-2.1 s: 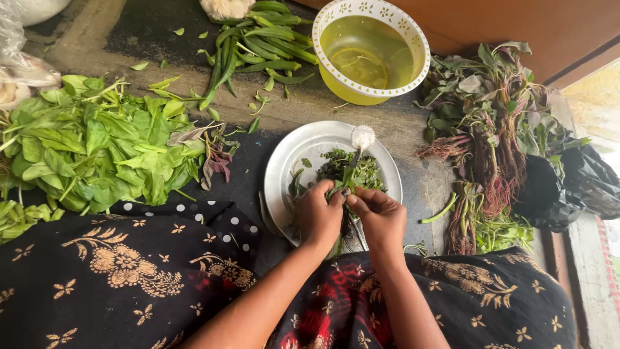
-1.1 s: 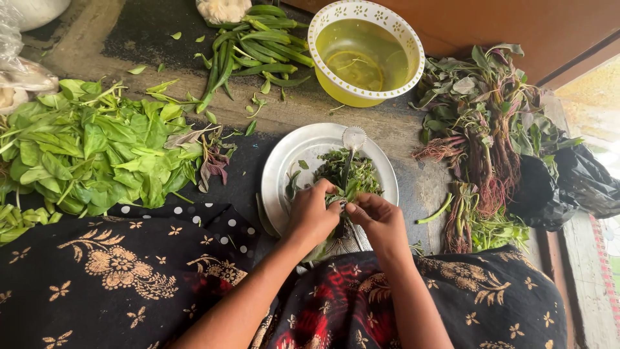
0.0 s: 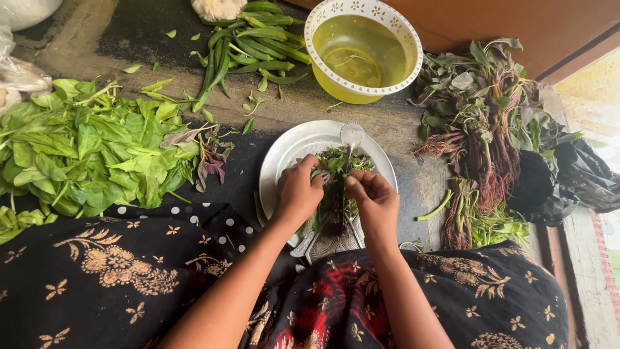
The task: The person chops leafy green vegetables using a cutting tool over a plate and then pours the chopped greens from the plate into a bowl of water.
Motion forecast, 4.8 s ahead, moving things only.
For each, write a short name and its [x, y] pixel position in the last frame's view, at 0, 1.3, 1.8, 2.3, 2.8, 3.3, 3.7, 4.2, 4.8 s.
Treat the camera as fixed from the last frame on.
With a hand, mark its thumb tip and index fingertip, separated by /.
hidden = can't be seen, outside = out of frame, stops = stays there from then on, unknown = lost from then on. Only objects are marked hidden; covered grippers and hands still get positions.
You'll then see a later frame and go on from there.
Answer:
small bunch of dark green leaves: [318, 182] [330, 194] [330, 185] [324, 187] [309, 202] [323, 222] [322, 219] [327, 224] [326, 240]
left hand: [320, 175]/[317, 164] [338, 197]/[335, 194] [330, 183]/[325, 174] [331, 183]/[321, 175] [310, 190]/[329, 189] [355, 223]/[366, 216] [349, 217]/[359, 207] [356, 221]/[364, 213] [360, 240]/[370, 231]
right hand: [350, 180]/[351, 174] [352, 200]/[353, 191] [341, 188]/[346, 183] [383, 193]/[374, 186] [450, 179]/[408, 245] [376, 194]/[333, 312] [368, 188]/[329, 296] [376, 193]/[339, 301] [386, 208]/[347, 335]

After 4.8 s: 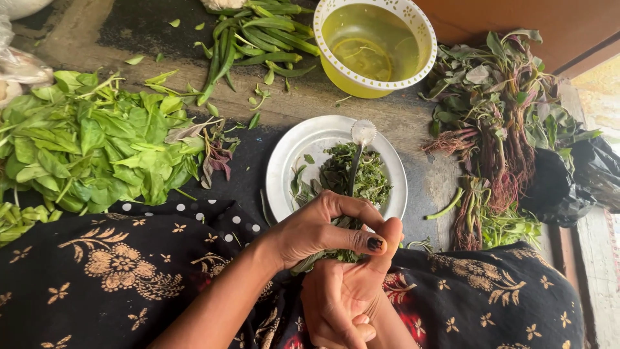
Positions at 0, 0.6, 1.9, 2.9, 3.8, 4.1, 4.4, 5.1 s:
small bunch of dark green leaves: [339, 247] [340, 249] [349, 242] [345, 237] [353, 264] stops
left hand: [375, 248]/[386, 239] [373, 253]/[390, 245] [380, 243]/[387, 244] [369, 229]/[386, 230] [391, 277]/[405, 262] [388, 256]/[396, 237] [389, 265]/[398, 249] [387, 268]/[397, 252]
right hand: [405, 217]/outside [413, 230]/outside [415, 223]/[366, 334] [399, 211]/[352, 319] [407, 261]/outside [398, 259]/outside [402, 255]/outside [398, 256]/outside

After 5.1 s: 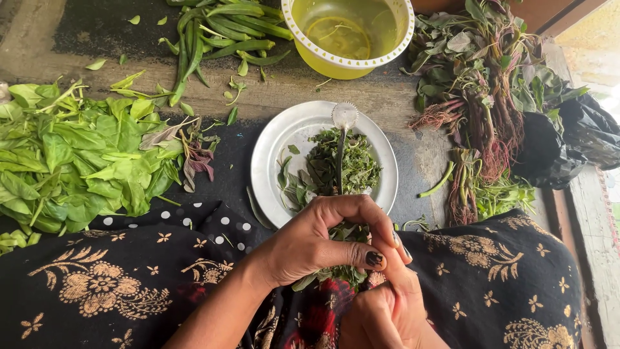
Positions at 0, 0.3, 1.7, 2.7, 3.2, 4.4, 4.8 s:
small bunch of dark green leaves: [344, 254] [338, 239] [318, 193] [322, 172] [321, 190] [324, 177] [323, 170]
left hand: [378, 260]/[388, 242] [377, 238]/[389, 216] [327, 191]/[329, 179] [323, 169]/[321, 159] [329, 182]/[331, 176] [325, 177]/[322, 168] [327, 169]/[323, 161]
right hand: [391, 243]/[409, 348] [395, 232]/[422, 336] [340, 193]/[344, 182] [334, 172]/[342, 174] [350, 192]/[351, 169] [340, 177]/[344, 174] [339, 171]/[344, 165]

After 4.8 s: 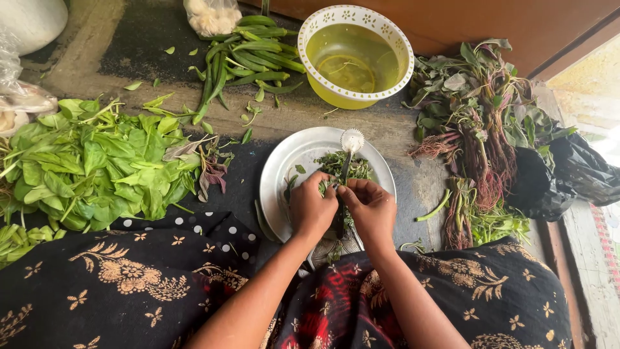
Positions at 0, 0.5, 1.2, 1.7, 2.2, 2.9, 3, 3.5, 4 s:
small bunch of dark green leaves: [327, 188] [328, 202] [324, 189] [327, 199] [323, 196] [328, 190] [330, 188] [321, 210] [325, 193]
left hand: [331, 188]/[328, 181] [336, 201]/[338, 197] [330, 189]/[330, 179] [329, 198]/[326, 189] [331, 192]/[332, 187] [332, 188]/[330, 181] [333, 184]/[330, 176] [337, 199]/[338, 198] [328, 193]/[324, 187]
right hand: [341, 189]/[347, 184] [347, 206]/[349, 200] [340, 194]/[351, 178] [343, 199]/[345, 197] [342, 200]/[350, 184] [343, 192]/[346, 187] [341, 188]/[347, 180] [347, 203]/[347, 190] [339, 194]/[344, 185]

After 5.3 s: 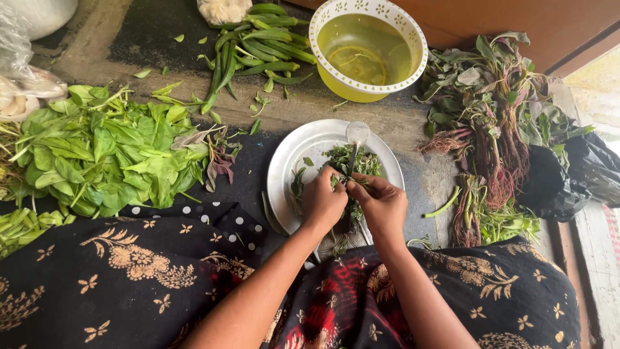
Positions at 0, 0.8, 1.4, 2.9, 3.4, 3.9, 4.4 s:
small bunch of dark green leaves: [337, 183] [335, 196] [338, 194] [343, 193] [342, 182] [335, 191] [332, 200]
left hand: [340, 183]/[339, 177] [350, 183]/[351, 190] [349, 186]/[352, 184] [345, 191]/[342, 183] [342, 179]/[338, 170] [345, 181]/[339, 179] [346, 195]/[341, 189]
right hand: [351, 186]/[355, 176] [358, 193]/[359, 180] [355, 195]/[354, 178] [356, 193]/[357, 186] [355, 186]/[357, 181] [363, 183]/[363, 174] [355, 198]/[356, 191]

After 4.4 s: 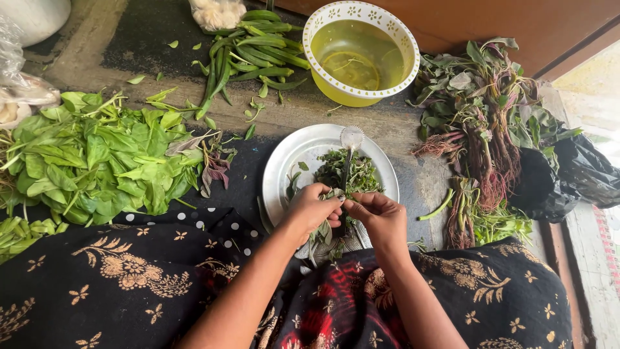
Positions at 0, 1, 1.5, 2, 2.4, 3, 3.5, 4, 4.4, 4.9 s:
small bunch of dark green leaves: [327, 206] [334, 182] [336, 201] [335, 192] [335, 186] [319, 176] [331, 196] [327, 203] [326, 199] [333, 194]
left hand: [341, 201]/[336, 194] [335, 182]/[331, 173] [342, 200]/[339, 196] [337, 194]/[335, 185] [337, 185]/[335, 176] [327, 169]/[322, 165] [343, 191]/[339, 185] [341, 184]/[340, 198] [334, 199]/[337, 193] [336, 190]/[335, 182]
right hand: [350, 204]/[351, 196] [345, 187]/[349, 180] [353, 203]/[354, 192] [347, 195]/[350, 188] [347, 188]/[351, 182] [366, 175]/[365, 165] [342, 203]/[348, 184] [345, 202]/[351, 196] [347, 205]/[346, 193] [348, 194]/[351, 186]

